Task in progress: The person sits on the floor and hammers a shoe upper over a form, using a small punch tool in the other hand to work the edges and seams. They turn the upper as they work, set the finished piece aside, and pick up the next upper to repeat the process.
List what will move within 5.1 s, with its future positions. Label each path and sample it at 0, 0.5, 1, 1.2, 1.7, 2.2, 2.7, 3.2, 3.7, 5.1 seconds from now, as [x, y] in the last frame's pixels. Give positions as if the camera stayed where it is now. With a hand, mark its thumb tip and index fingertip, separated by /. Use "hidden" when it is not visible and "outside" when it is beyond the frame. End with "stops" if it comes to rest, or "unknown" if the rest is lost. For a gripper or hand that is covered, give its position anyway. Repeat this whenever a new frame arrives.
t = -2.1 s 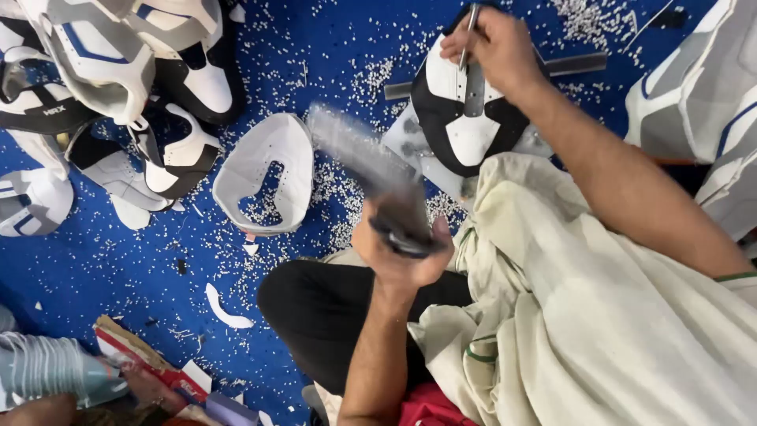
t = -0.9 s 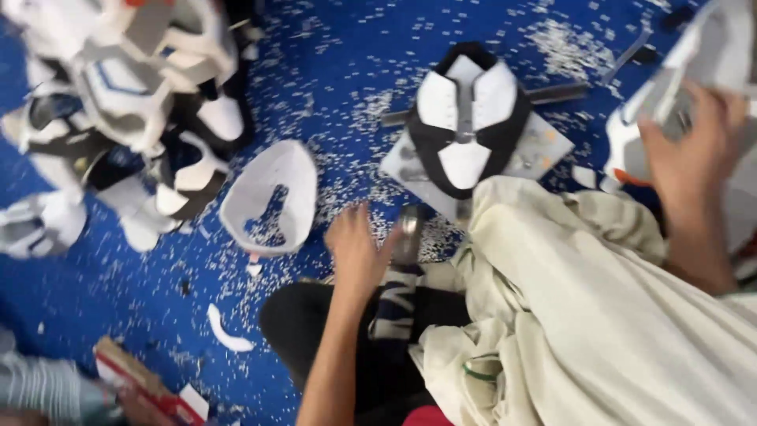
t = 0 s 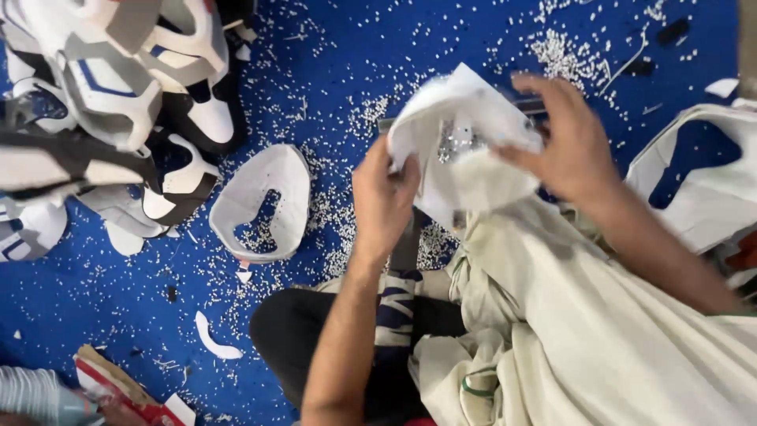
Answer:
flat metal striking bar with wrapped handle: [400, 278] [400, 278] [400, 278] [400, 278] [410, 279] [367, 378] [394, 253] [461, 228] [468, 218] [461, 206]
small metal punch: hidden hidden hidden [537, 119] [473, 136] [468, 157] [473, 134] [480, 113] [483, 104] hidden
left hand: [413, 155]/[405, 131] [414, 193]/[434, 177] [458, 208]/[453, 181] [446, 237]/[442, 210] [412, 321]/[381, 281] [441, 279]/[402, 266] [440, 300]/[406, 291] [454, 264]/[426, 250] [452, 257]/[425, 242] [455, 227]/[421, 204]
right hand: [491, 146]/[515, 87] [515, 175]/[488, 144] [507, 181]/[490, 149] [515, 139]/[503, 124] [465, 139]/[464, 140] [457, 162]/[446, 148] [466, 132]/[461, 134] [473, 120]/[467, 119] [474, 109]/[466, 112] [474, 104]/[462, 97]

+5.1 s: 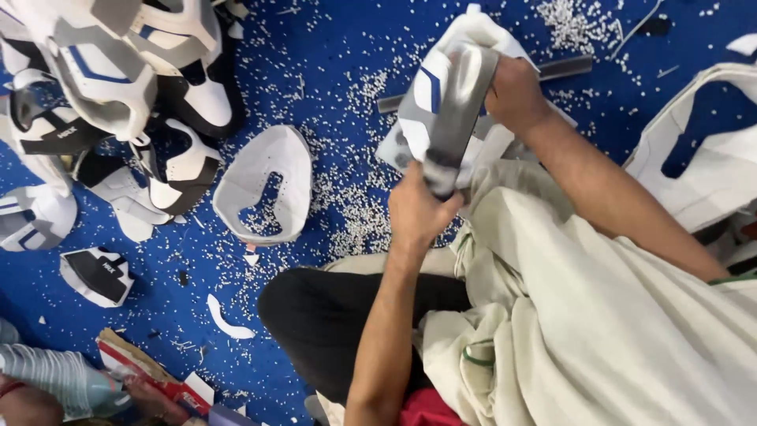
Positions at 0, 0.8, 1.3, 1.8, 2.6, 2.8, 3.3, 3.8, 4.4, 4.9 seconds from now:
flat metal striking bar with wrapped handle: [455, 124] [337, 369] [348, 242] [402, 170] [424, 153] [379, 157] [395, 151] [419, 156] [404, 233] [404, 233]
small metal punch: hidden [437, 102] [445, 87] [447, 77] [449, 51] [449, 44] [448, 43] [468, 40] [564, 56] [581, 91]
white and grey shoe upper with blue stripes: [464, 95] [464, 95] [464, 95] [464, 95] [464, 95] [464, 95] [464, 95] [464, 95] [467, 47] hidden
white square punching board: [473, 133] [473, 133] [473, 133] [473, 133] [473, 133] [473, 133] [473, 133] [473, 133] [473, 133] [471, 116]
left hand: [461, 196]/[425, 173] [432, 271]/[398, 249] [423, 278]/[378, 250] [435, 231]/[407, 222] [437, 209]/[412, 198] [427, 216]/[400, 210] [429, 213]/[403, 207] [430, 220]/[405, 206] [415, 50]/[387, 30] [420, 127]/[395, 95]
right hand: [479, 65]/[467, 59] [438, 111]/[427, 110] [438, 89]/[433, 90] [436, 83]/[427, 81] [440, 97]/[430, 86] [442, 44]/[439, 51] [449, 23]/[444, 35] [465, 41]/[453, 37] [534, 58]/[532, 41] [551, 93]/[561, 78]

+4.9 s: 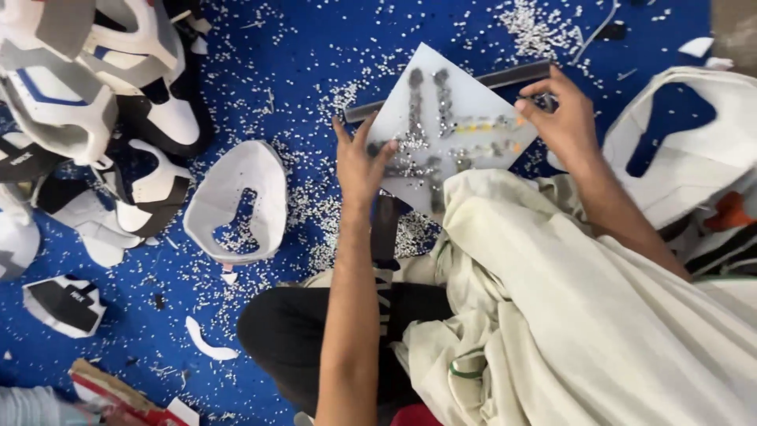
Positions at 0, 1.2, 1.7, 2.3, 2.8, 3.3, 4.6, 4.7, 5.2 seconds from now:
flat metal striking bar with wrapped handle: [383, 254] [383, 254] [383, 254] [383, 254] [383, 254] [390, 246] [316, 336] [326, 395] [367, 323]
small metal punch: [548, 103] hidden [527, 142] hidden hidden [459, 101] [455, 105] [456, 110] [458, 96]
white and grey shoe upper with blue stripes: [680, 142] [661, 153] [410, 133] [443, 112] [444, 111] [442, 122] stops
white square punching board: [444, 133] [453, 136] [451, 148] stops
left hand: [395, 144]/[368, 114] [382, 140]/[355, 119] [377, 146]/[370, 139] [406, 159]/[416, 128] [434, 195]/[443, 174] [412, 276]/[387, 236] [424, 293]/[371, 274] [426, 292]/[395, 274] [436, 253]/[404, 239]
right hand: [519, 106]/[528, 91] [705, 80]/[715, 66] [479, 168]/[490, 137] [487, 112]/[475, 89] [491, 173]/[464, 146] [452, 112]/[451, 111] [447, 112]/[441, 114] [449, 113]/[439, 115] [451, 102]/[446, 103]

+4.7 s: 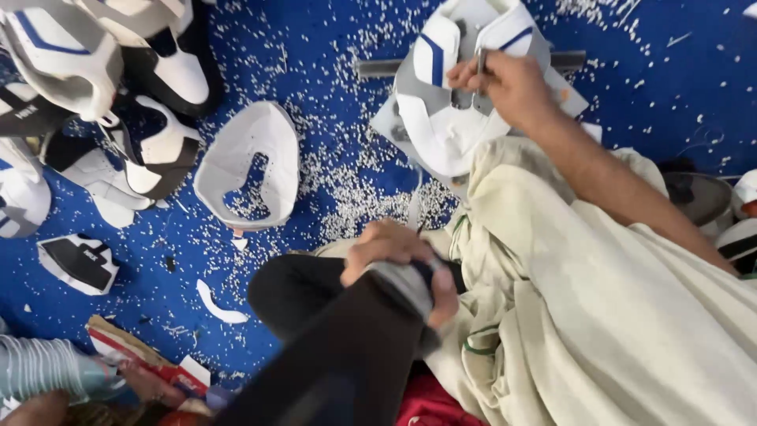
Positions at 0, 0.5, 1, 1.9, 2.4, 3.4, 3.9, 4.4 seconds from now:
flat metal striking bar with wrapped handle: [337, 361] [378, 286] [405, 226] [389, 134] [421, 139] [373, 161] [391, 239] [390, 237]
small metal punch: [481, 69] [484, 53] [488, 43] [499, 7] [509, 12] [449, 44] [433, 81] [439, 63]
left hand: [441, 261]/[409, 241] [453, 222]/[419, 205] [447, 202]/[416, 193] [445, 205]/[410, 197] [443, 205]/[416, 188] [421, 222]/[393, 216] [426, 230]/[399, 212] [422, 213]/[393, 204]
right hand: [473, 72]/[462, 73] [476, 59]/[471, 61] [479, 44]/[471, 47] outside/[491, 1] outside [437, 57]/[429, 59] [436, 84]/[427, 86] [439, 66]/[430, 65]

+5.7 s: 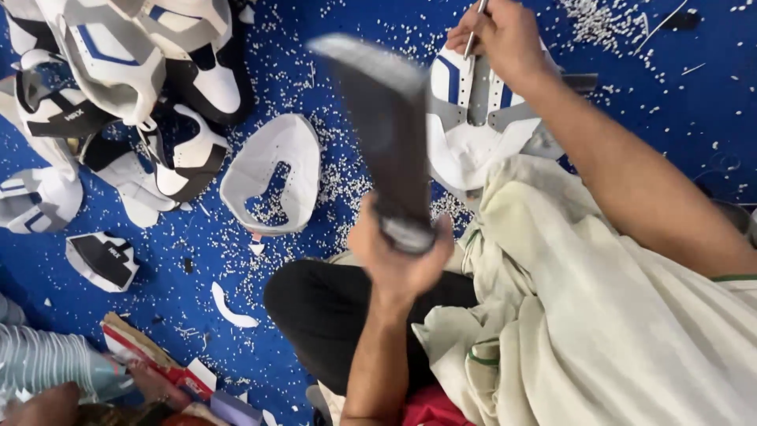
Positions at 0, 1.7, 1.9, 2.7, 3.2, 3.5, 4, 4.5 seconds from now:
flat metal striking bar with wrapped handle: [384, 142] [415, 225] [415, 225] [415, 225] [415, 225] [415, 225] [415, 225] [429, 172]
small metal punch: [474, 28] hidden hidden hidden hidden hidden hidden [542, 77]
white and grey shoe upper with blue stripes: [483, 101] [476, 1] outside hidden hidden hidden hidden hidden
black and white shoe upper: hidden hidden hidden outside [475, 85] [476, 74] [474, 93] [476, 92]
left hand: [444, 222]/[403, 209] [422, 3]/outside [351, 76]/[335, 52] [431, 27]/outside [430, 158]/[461, 143] [438, 151]/[465, 131] [440, 160]/[461, 149] [445, 233]/[441, 197]

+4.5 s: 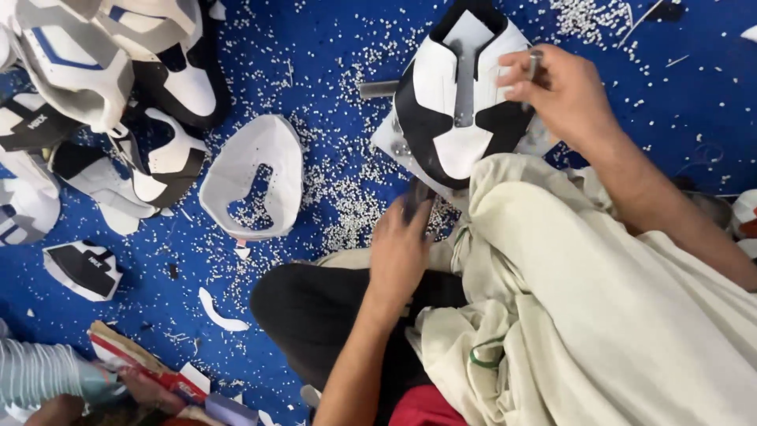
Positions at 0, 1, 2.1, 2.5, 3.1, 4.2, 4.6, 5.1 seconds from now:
flat metal striking bar with wrapped handle: [414, 207] outside [438, 204] [432, 234] [448, 176] [386, 374] [371, 250] outside
small metal punch: [531, 76] [480, 111] [483, 89] [474, 93] [482, 82] [477, 64] [470, 47] [437, 104]
left hand: [436, 237]/[430, 201] [443, 302]/[381, 265] [452, 233]/[426, 220] [451, 225]/[425, 214] [454, 213]/[428, 199] [436, 228]/[423, 219] [431, 242]/[403, 231] [425, 298]/[386, 287]
right hand: [516, 84]/[513, 76] [468, 119]/[453, 104] [479, 88]/[468, 84] [469, 94]/[464, 92] [477, 82]/[464, 76] [466, 56]/[468, 55] [472, 39]/[469, 40] [435, 113]/[426, 112]

